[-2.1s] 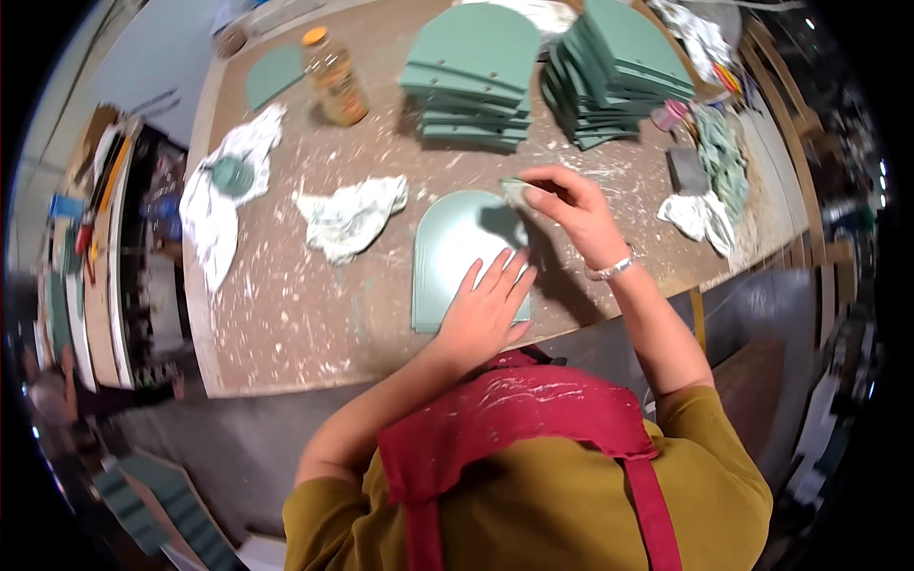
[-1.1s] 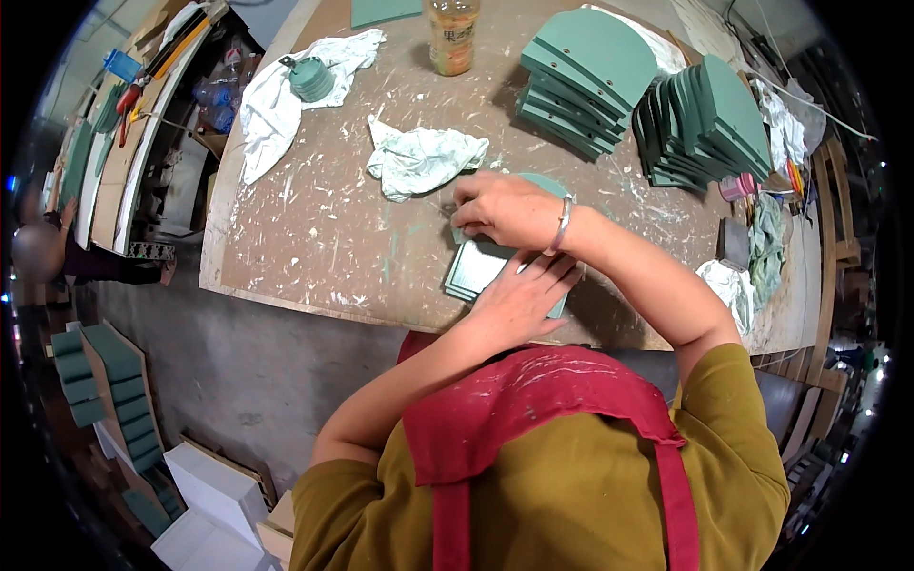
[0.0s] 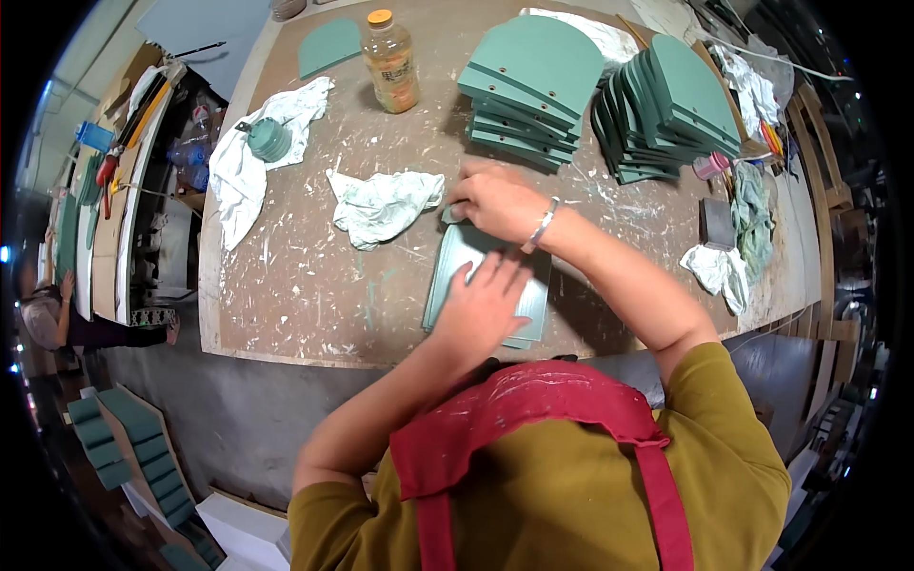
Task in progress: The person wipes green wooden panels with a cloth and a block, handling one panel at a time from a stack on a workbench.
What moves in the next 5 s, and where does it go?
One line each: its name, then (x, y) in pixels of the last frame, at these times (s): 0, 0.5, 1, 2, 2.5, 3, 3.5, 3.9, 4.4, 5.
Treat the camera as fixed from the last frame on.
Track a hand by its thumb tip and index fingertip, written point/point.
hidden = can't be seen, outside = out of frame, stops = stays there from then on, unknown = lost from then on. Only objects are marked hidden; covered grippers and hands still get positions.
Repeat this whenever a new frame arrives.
small green sanding block: (451, 214) (473, 202) (474, 201) (548, 237) (549, 262) (541, 303) (540, 340) (544, 357) (543, 358) (447, 334)
left hand: (523, 323)/(523, 269) (512, 320)/(513, 263) (509, 319)/(509, 263) (503, 316)/(508, 260) (496, 315)/(508, 259) (492, 316)/(504, 259) (491, 315)/(505, 258) (490, 309)/(506, 259) (469, 296)/(500, 281) (480, 282)/(512, 265)
right hand: (460, 209)/(455, 202) (480, 198)/(476, 192) (484, 198)/(483, 190) (557, 245)/(557, 229) (558, 276)/(558, 254) (551, 317)/(548, 292) (548, 352)/(544, 328) (553, 370)/(550, 346) (540, 370)/(552, 348) (442, 352)/(450, 333)

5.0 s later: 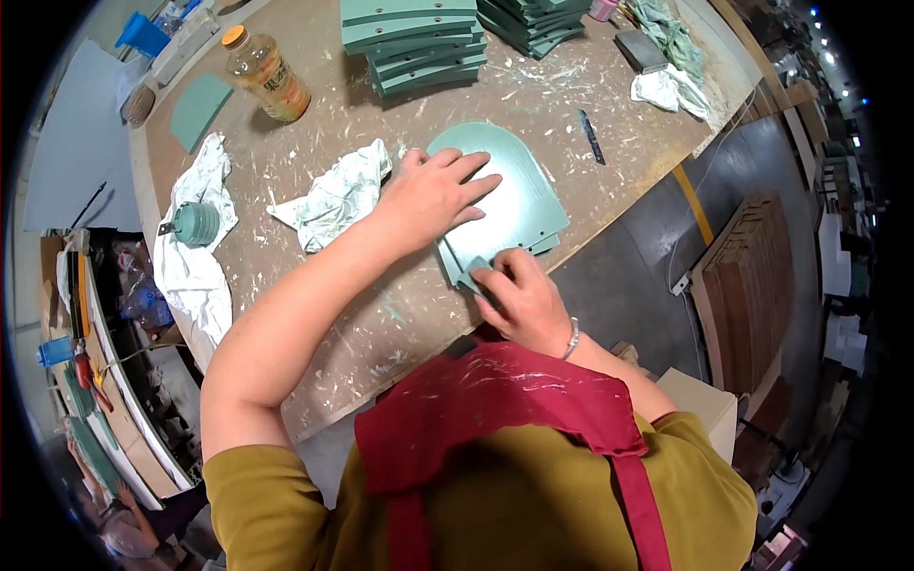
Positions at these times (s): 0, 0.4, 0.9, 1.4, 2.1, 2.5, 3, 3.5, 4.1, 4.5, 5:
small green sanding block: (477, 278) (512, 268) (495, 277) (574, 227) (512, 286) (510, 138) (492, 126) (488, 132) (488, 133) (446, 249) (440, 255)
crumpled white cloth: (337, 197) (337, 197) (337, 197) (337, 197) (337, 197) (350, 198) (469, 223) (423, 251) (461, 288) (438, 147) (493, 117)
left hand: (473, 214)/(492, 180) (478, 215)/(496, 180) (474, 217)/(497, 179) (466, 220)/(491, 181) (464, 220)/(488, 177) (343, 218)/(335, 185) (472, 277)/(473, 215) (412, 255)/(414, 236) (446, 292)/(461, 268) (436, 173)/(430, 148) (467, 131)/(459, 116)
right hand: (483, 299)/(480, 276) (511, 281)/(516, 256) (501, 298)/(499, 276) (571, 240)/(578, 219) (516, 305)/(512, 279) (520, 132)/(505, 125) (506, 121)/(494, 119) (502, 125)/(488, 125) (499, 126)/(487, 122) (452, 255)/(440, 242) (443, 265)/(433, 250)

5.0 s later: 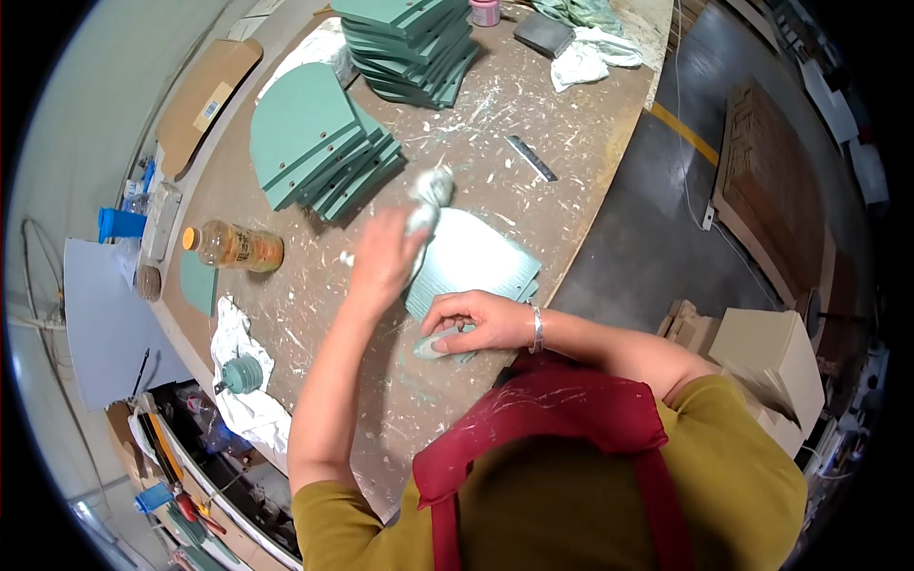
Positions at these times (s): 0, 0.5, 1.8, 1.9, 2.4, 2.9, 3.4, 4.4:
small green sanding block: (434, 344) (427, 352) (422, 356) (421, 359) (396, 204) (384, 254) (383, 252) (492, 135)
crumpled white cloth: (426, 203) (472, 192) (479, 221) (444, 187) (480, 282) (505, 331) (422, 364) (381, 372)
left hand: (413, 221)/(403, 207) (458, 197)/(451, 189) (496, 227)/(483, 215) (454, 174)/(439, 169) (477, 275)/(467, 264) (546, 327)/(548, 300) (417, 383)/(396, 374) (518, 284)/(502, 269)
right hand: (438, 352)/(427, 341) (430, 362)/(424, 347) (425, 372)/(419, 352) (423, 369)/(415, 351) (399, 192)/(384, 199) (380, 249)/(379, 256) (379, 244)/(376, 250) (511, 123)/(491, 126)

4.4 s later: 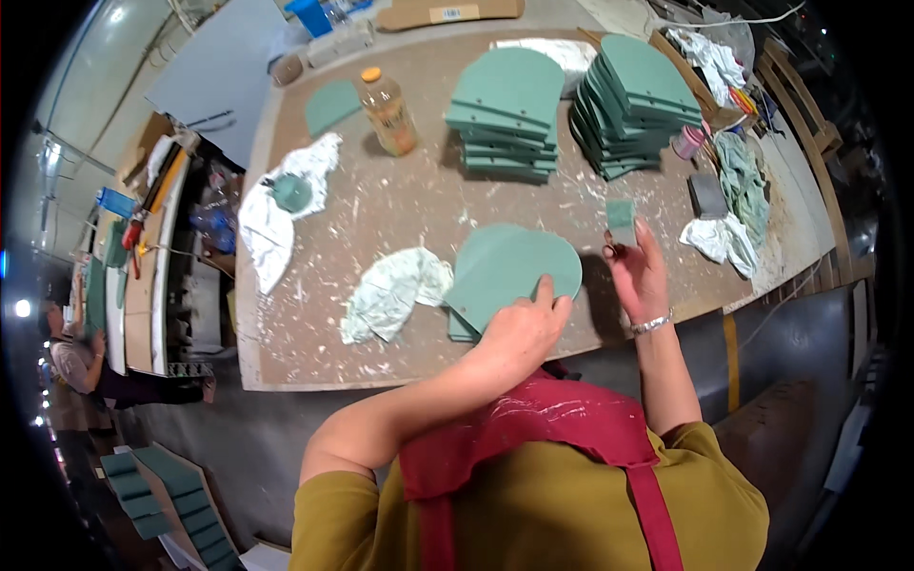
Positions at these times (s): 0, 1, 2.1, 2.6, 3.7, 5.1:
small green sanding block: (621, 223) (448, 287) (557, 237) hidden (450, 307) (560, 341)
left hand: (543, 327)/(544, 306) (553, 339)/(547, 293) (527, 347)/(543, 304) (505, 318)/(534, 285) (504, 297)/(546, 278) (500, 318)/(545, 291)
right hand: (640, 227)/(626, 217) (458, 299)/(456, 290) (559, 238)/(565, 231) (569, 275)/(582, 266) (445, 324)/(450, 307) (557, 362)/(556, 340)

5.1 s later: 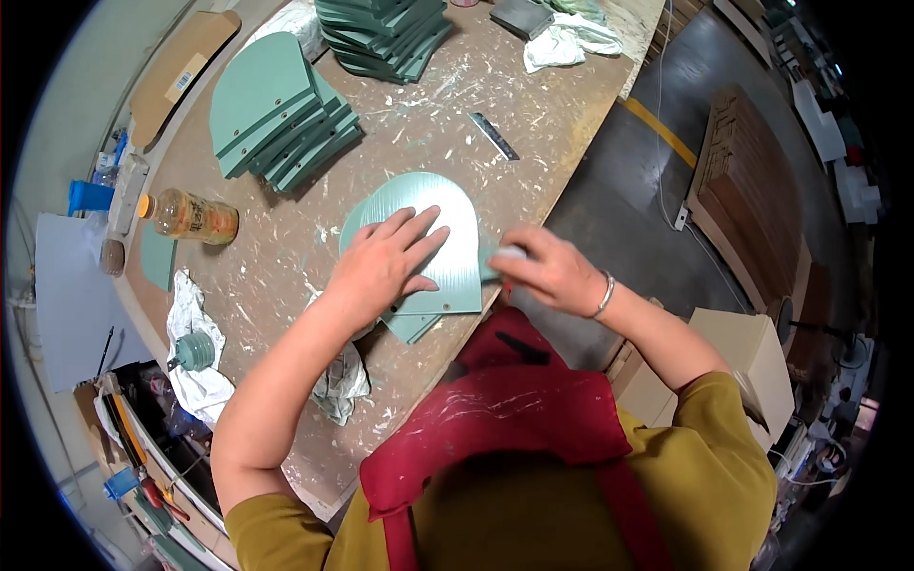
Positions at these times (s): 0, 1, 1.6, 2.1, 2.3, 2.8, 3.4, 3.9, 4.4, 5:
small green sanding block: (498, 258) (426, 125) (435, 219) (430, 229) (400, 284) (412, 307) (398, 312) (394, 313) (457, 224) (491, 223)
crumpled white cloth: (338, 377) (338, 377) (418, 314) (342, 322) (364, 265) (350, 206) (463, 181) (397, 187) (284, 289) (281, 306)
green arched wooden panel: (427, 247) (427, 247) (427, 247) (427, 247) (427, 247) (427, 247) (427, 247) (427, 247) (427, 247) (388, 273)
left hand: (430, 288)/(444, 228) (369, 295)/(351, 240) (454, 320)/(466, 285) (341, 309)/(329, 281) (376, 263)/(365, 228) (360, 192)/(354, 177) (461, 213)/(465, 189) (402, 161)/(390, 164) (332, 289)/(324, 283) (348, 300)/(352, 304)
right hand: (514, 277)/(493, 262) (436, 131)/(423, 115) (446, 210)/(435, 198) (432, 234)/(426, 220) (408, 291)/(395, 272) (411, 313)/(397, 293) (401, 329)/(389, 305) (397, 325)/(389, 302) (470, 224)/(456, 213) (503, 217)/(491, 209)

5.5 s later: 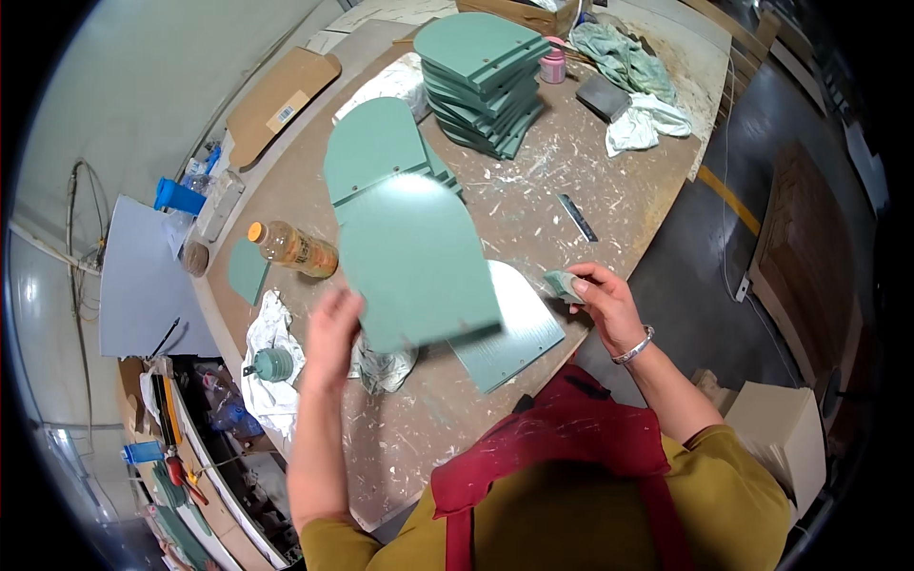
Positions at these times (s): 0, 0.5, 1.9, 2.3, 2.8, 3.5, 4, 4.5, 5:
small green sanding block: (563, 285) (567, 291) (489, 241) (492, 179) (449, 132) (431, 149) (443, 132) (425, 118) (420, 125)
green arched wooden panel: (416, 264) (370, 151) (364, 147) (364, 147) (368, 158) stops
left hand: (358, 291)/(364, 276) (344, 181)/(317, 147) (551, 353)/(531, 317) (432, 223)/(403, 184) (401, 221)/(399, 154) (399, 219)/(393, 155) stops
right hand: (574, 283)/(562, 274) (577, 289)/(567, 280) (498, 238)/(484, 229) (498, 188)/(486, 173) (457, 140)/(448, 124) (442, 154)/(431, 136) (455, 143)/(444, 123) (442, 130)/(427, 110) (434, 136)/(422, 116)

